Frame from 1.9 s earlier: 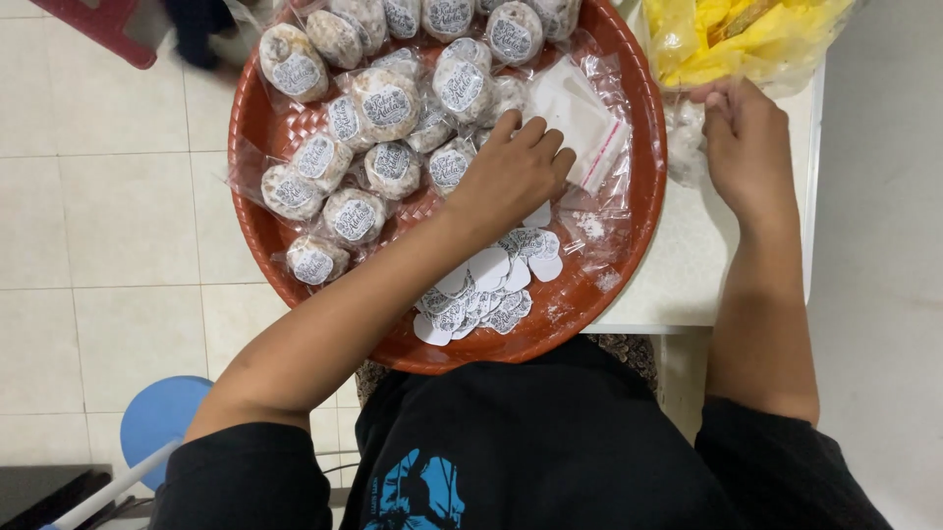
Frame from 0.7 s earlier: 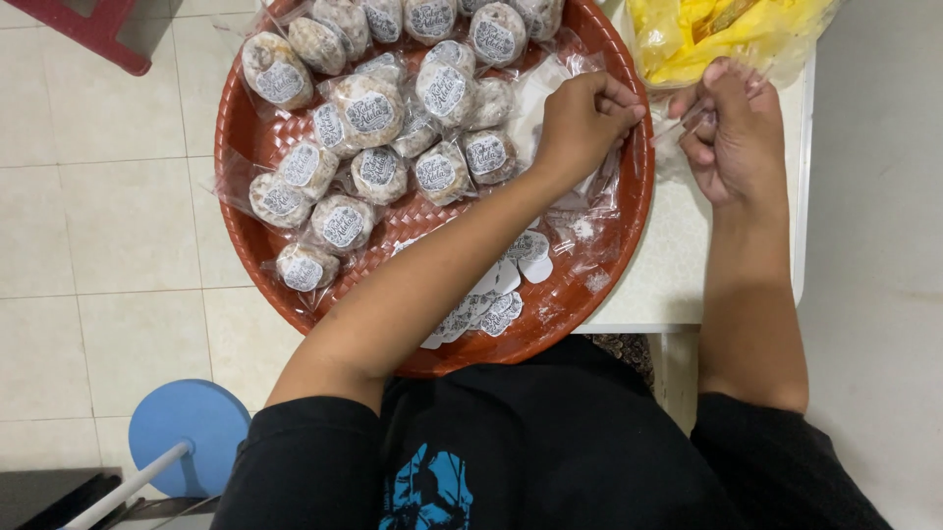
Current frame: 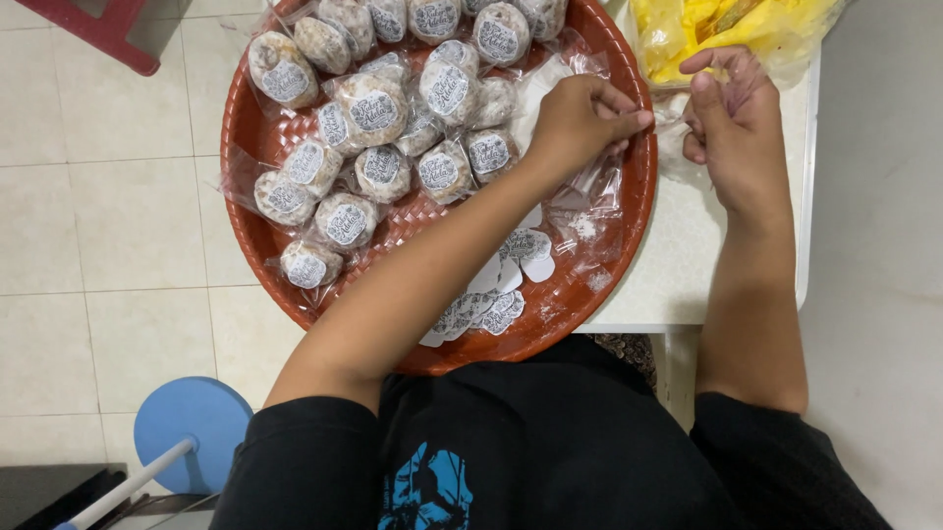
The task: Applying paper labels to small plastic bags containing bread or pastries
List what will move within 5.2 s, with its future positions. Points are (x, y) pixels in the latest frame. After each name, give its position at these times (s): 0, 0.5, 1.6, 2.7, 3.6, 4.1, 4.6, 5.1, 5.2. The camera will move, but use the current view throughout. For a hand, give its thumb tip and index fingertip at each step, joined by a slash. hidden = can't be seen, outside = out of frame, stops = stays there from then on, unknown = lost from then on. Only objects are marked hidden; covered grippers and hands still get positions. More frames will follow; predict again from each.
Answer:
bagged pastry with label: (283, 197) (283, 197) hidden (240, 182) (520, 143) (536, 130) (534, 141) stops
bunch of clear pink plastic strips: (741, 82) (744, 89) hidden (607, 84) (593, 124) (613, 116) (614, 120) (613, 152) (608, 157)
left hand: (651, 119)/(633, 120) (657, 104)/(650, 108) (357, 106)/(363, 73) (178, 156)/(173, 172) (510, 107)/(494, 103) (494, 103)/(502, 72) (494, 106)/(499, 113) (525, 134)/(525, 128) (524, 136)/(524, 130)
right hand: (694, 70)/(689, 73) (710, 65)/(687, 108) (645, 38)/(642, 85) (574, 87)/(573, 103) (534, 128)/(544, 123) (571, 110)/(581, 118) (571, 116)/(580, 126) (574, 126)/(562, 112) (550, 130)/(552, 115)

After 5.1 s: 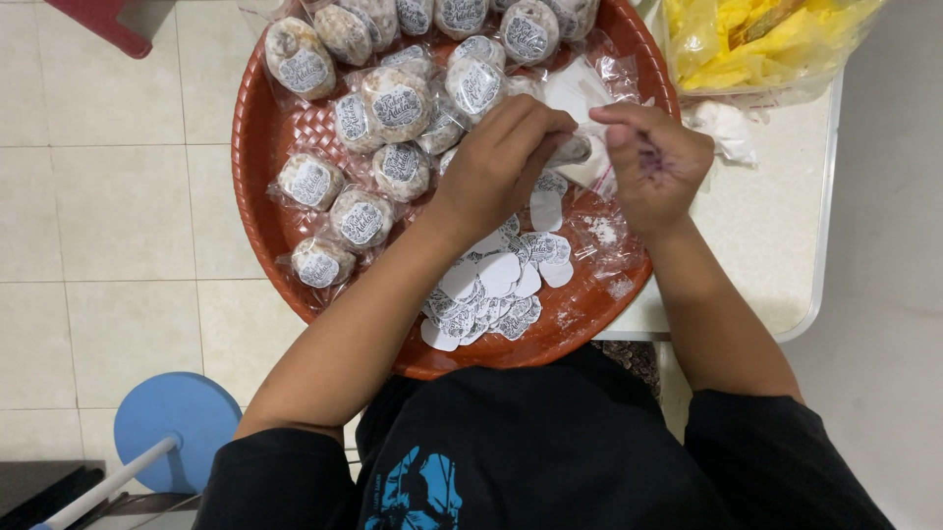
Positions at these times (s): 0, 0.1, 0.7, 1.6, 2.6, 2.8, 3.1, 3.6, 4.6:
bagged pastry with label: (570, 149) (568, 149) (555, 148) (561, 148) (539, 148) (522, 138) (518, 132) (528, 141) (556, 135)
bunch of clear pink plastic strips: (653, 159) (647, 163) (633, 158) (626, 161) (717, 84) (655, 104) (600, 159) (658, 107) (646, 120)
left hand: (565, 137)/(566, 131) (564, 139)/(565, 133) (563, 135)/(562, 134) (564, 130)/(563, 136) (528, 110)/(525, 108) (504, 95)/(504, 98) (491, 83)/(493, 90) (509, 96)/(512, 104) (520, 100)/(519, 105)
right hand: (615, 131)/(600, 116) (588, 134)/(590, 118) (564, 142)/(590, 127) (584, 138)/(592, 143) (710, 58)/(691, 67) (634, 117)/(626, 88) (618, 173)/(604, 169) (635, 107)/(637, 118) (591, 114)/(600, 116)

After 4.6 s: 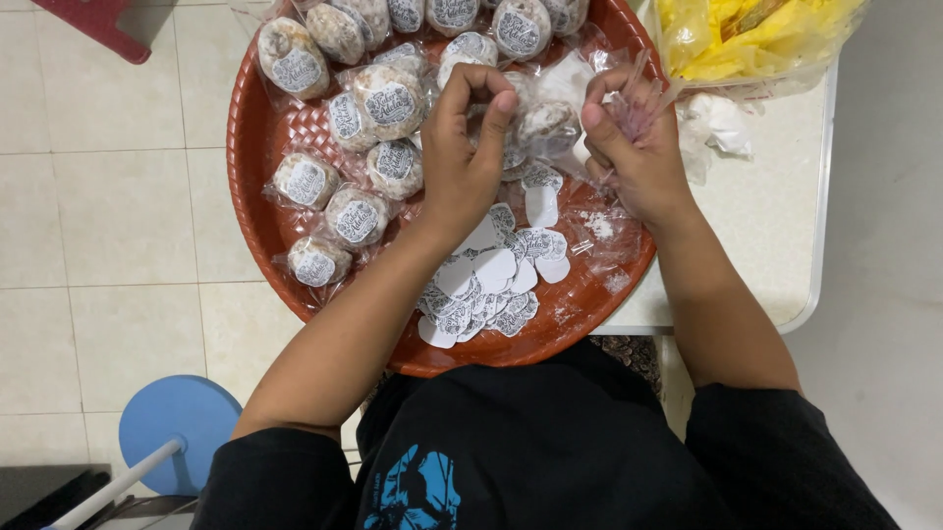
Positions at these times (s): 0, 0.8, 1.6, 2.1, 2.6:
bagged pastry with label: (547, 128) (560, 117) (573, 103) (576, 105) (576, 115)
bunch of clear pink plastic strips: (637, 112) (645, 107) (663, 115) (666, 127) (673, 115)
left hand: (509, 94)/(509, 98) (518, 100)/(522, 87) (533, 111)/(529, 132) (545, 131)/(524, 144) (558, 145)/(561, 62)
right hand: (582, 107)/(591, 109) (596, 100)/(595, 113) (614, 108)/(618, 126) (607, 130)/(635, 146) (606, 136)/(636, 134)

